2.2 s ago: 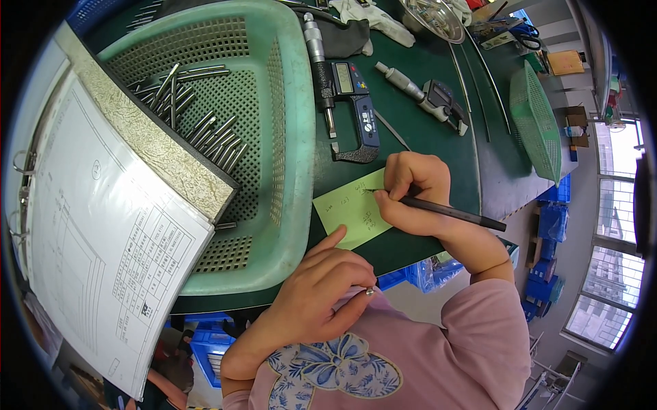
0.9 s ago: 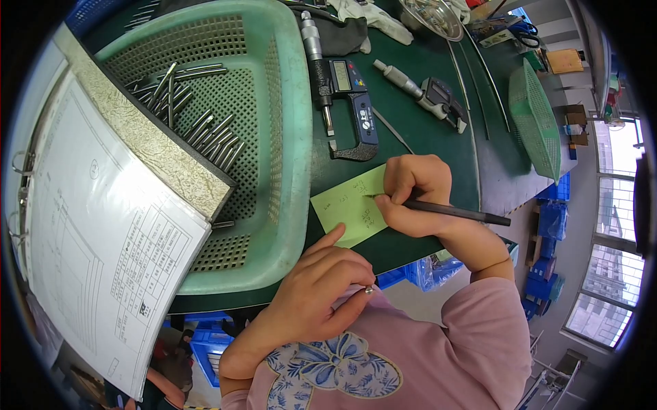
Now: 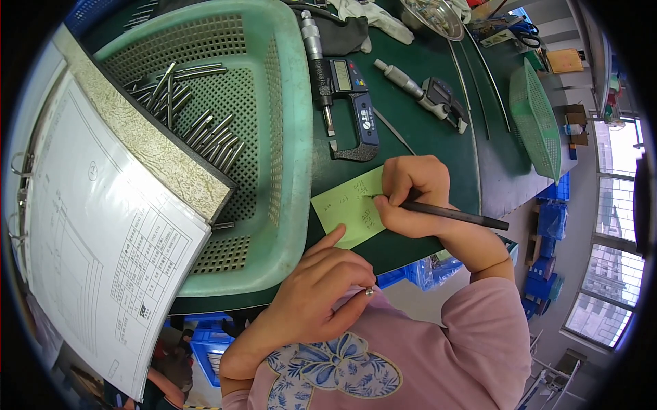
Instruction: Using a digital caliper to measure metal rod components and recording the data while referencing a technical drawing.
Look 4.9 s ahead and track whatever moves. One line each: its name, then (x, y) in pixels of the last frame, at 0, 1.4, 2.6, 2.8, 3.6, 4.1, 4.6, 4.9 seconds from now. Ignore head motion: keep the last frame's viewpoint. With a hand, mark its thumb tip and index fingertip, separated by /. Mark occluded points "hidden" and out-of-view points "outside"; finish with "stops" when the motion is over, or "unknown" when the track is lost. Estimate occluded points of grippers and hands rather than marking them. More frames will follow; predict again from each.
black pen: (440, 211) (351, 238) stops
digital caliper: hidden outside hidden (223, 15) (281, 191) (269, 220) (259, 241) (260, 240)
metal rod: hidden (354, 264) (182, 314) (204, 308) (245, 290) (254, 285) stops
right hand: (379, 200)/(403, 201) outside outside (267, 161)/(365, 58) (354, 216)/(403, 90) (379, 198)/(355, 80) (365, 216)/(319, 139) (368, 215)/(318, 140)

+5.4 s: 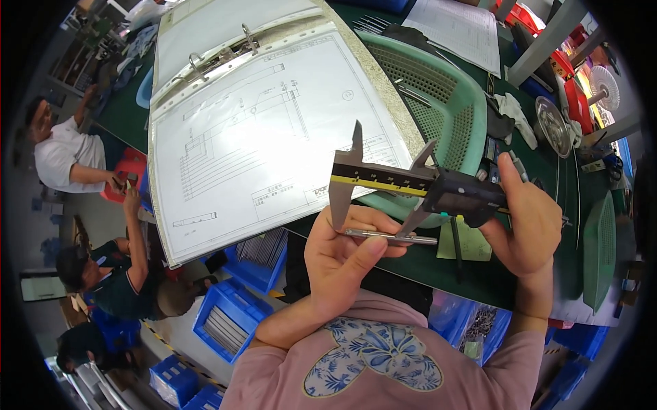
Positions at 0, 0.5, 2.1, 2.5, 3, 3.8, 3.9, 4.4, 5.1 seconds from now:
digital caliper: (441, 191) (441, 189) (591, 109) (569, 93) (584, 151) (476, 169) (472, 171) (470, 172) (465, 169)
metal rod: (390, 237) (389, 237) (432, 130) stops
metal rod: hidden hidden hidden hidden (474, 161) (409, 222) (406, 219) (410, 221) (407, 225)
left hand: (377, 239)/(374, 214) (380, 243)/(375, 221) (433, 111)/(429, 106) (403, 107)/(403, 106) (439, 124)/(422, 108) (369, 224)/(355, 199) (368, 222)/(354, 196) (371, 221)/(358, 195) (371, 225)/(359, 198)
right hand: (476, 215)/(501, 152) (473, 219)/(497, 190) (581, 146)/(595, 124) (572, 139)/(586, 120) (572, 175)/(592, 142) (507, 208)/(541, 151) (506, 207)/(539, 151) (500, 207)/(532, 154) (499, 209)/(525, 180)

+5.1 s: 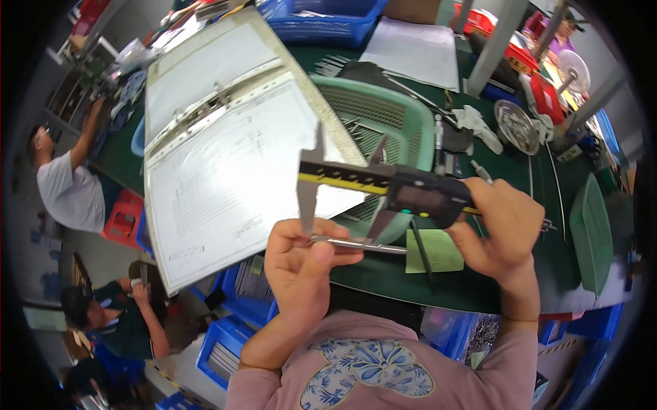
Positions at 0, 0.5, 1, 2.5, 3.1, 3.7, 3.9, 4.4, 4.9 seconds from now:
metal rod: (358, 245) (358, 244) (358, 245) (345, 240) (350, 239) (350, 243) (347, 244) (341, 246) (341, 244)
right hand: (450, 219)/(469, 187) (449, 217)/(464, 177) (458, 215)/(469, 165) (462, 217)/(468, 156) (463, 221)/(475, 151) (458, 220)/(480, 156) (452, 223)/(480, 156) (444, 224)/(458, 156) (443, 226)/(457, 156)

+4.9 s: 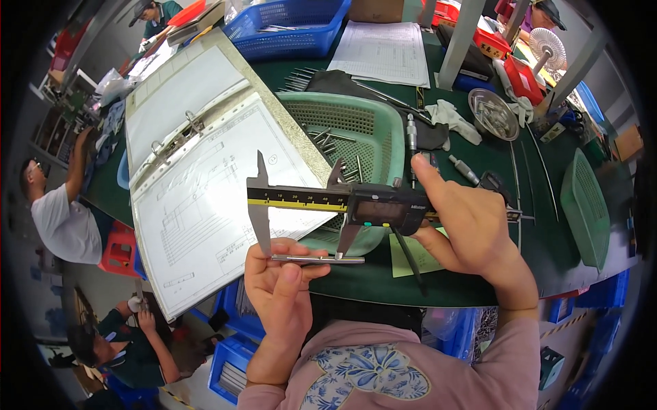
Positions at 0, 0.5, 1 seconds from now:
digital caliper: (372, 205) (406, 177) (453, 42)
metal rod: (317, 259) (335, 249) hidden
left hand: (290, 267)/(280, 243) (320, 254)/(303, 233) (382, 293)/(371, 291)
right hand: (420, 229)/(421, 158) (434, 206)/(433, 146) (471, 63)/(466, 50)

